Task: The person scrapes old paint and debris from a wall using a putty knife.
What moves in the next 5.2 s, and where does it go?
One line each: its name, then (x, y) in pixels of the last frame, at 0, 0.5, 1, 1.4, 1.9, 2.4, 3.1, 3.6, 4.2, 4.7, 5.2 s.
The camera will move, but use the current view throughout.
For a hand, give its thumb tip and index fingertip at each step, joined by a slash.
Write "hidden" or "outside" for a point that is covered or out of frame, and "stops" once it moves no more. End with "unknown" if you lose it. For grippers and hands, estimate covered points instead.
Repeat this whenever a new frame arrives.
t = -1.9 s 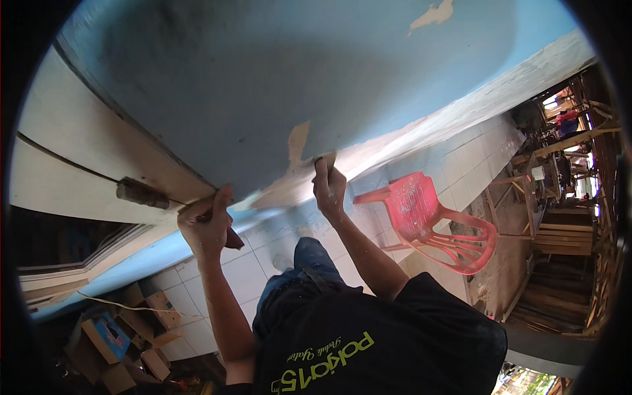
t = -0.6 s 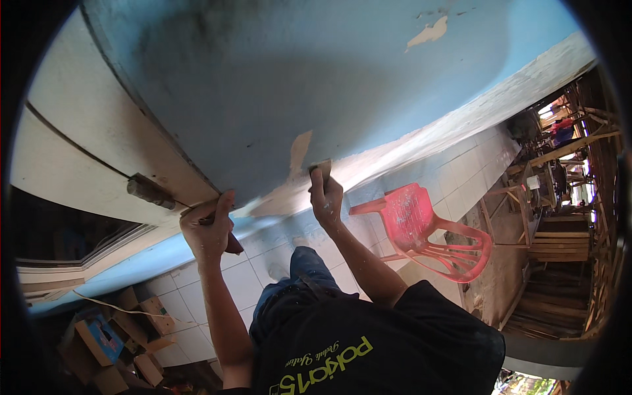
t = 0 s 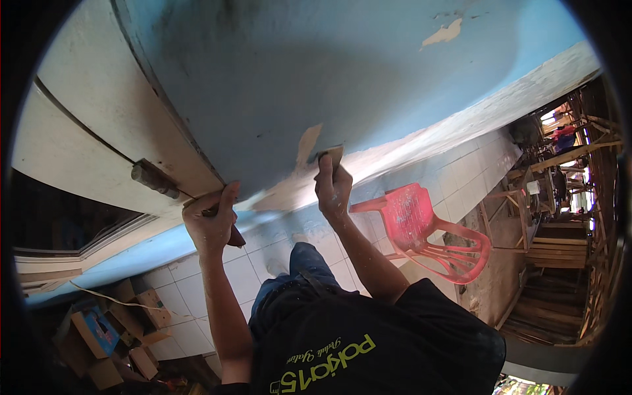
metal putty knife: (332, 158) (326, 172) (323, 171) (320, 173) (321, 167) (326, 163) (325, 162) (325, 171) (325, 172) (328, 161) (329, 166)
right hand: (326, 160)/(319, 180) (317, 171)/(314, 189) (317, 172)/(312, 192) (313, 173)/(308, 190) (313, 170)/(306, 188) (315, 165)/(307, 182) (317, 164)/(311, 183) (316, 169)/(312, 187) (317, 171)/(313, 187) (320, 163)/(313, 183) (321, 163)/(315, 183)

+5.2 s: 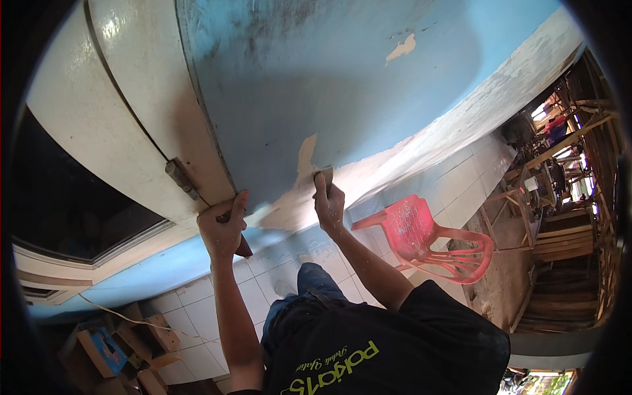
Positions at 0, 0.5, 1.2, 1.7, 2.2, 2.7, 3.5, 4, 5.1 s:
metal putty knife: (325, 178) (319, 176) (319, 171) (327, 147) (321, 168) (330, 158) (330, 155) (329, 160) (324, 231)
folded brown sandpaper: (242, 248) (252, 272) (243, 302) (248, 285) (247, 286) (250, 280) (250, 281) (253, 279) (248, 296)
left hand: (244, 194)/(243, 209) (248, 224)/(247, 225) (221, 265)/(223, 257) (235, 240)/(236, 232) (233, 243)/(232, 235) (240, 234)/(241, 227) (238, 234)/(238, 228) (241, 231)/(242, 225) (220, 263)/(225, 257)
right hand: (317, 175)/(313, 195) (313, 175)/(309, 193) (312, 167)/(310, 188) (318, 151)/(312, 175) (314, 166)/(311, 187) (320, 161)/(315, 184) (322, 159)/(315, 182) (323, 156)/(319, 178) (327, 241)/(332, 238)

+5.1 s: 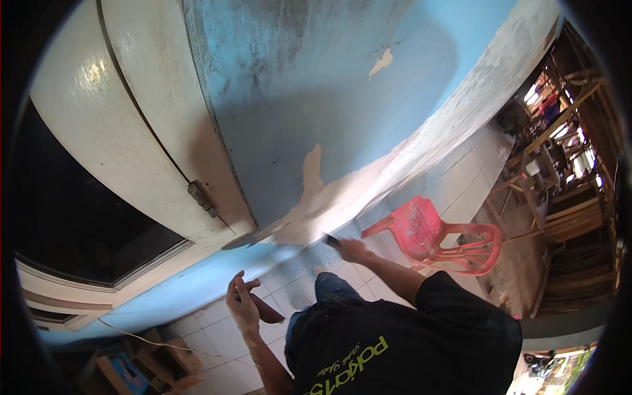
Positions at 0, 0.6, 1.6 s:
metal putty knife: (333, 242) (311, 265) (316, 321)
folded brown sandpaper: (267, 310) (267, 320) (303, 326)
left hand: (237, 282)/(241, 276) (227, 312)/(228, 306) (268, 322)/(268, 306)
right hand: (336, 252)/(342, 248) (323, 277)/(319, 273) (328, 329)/(316, 320)

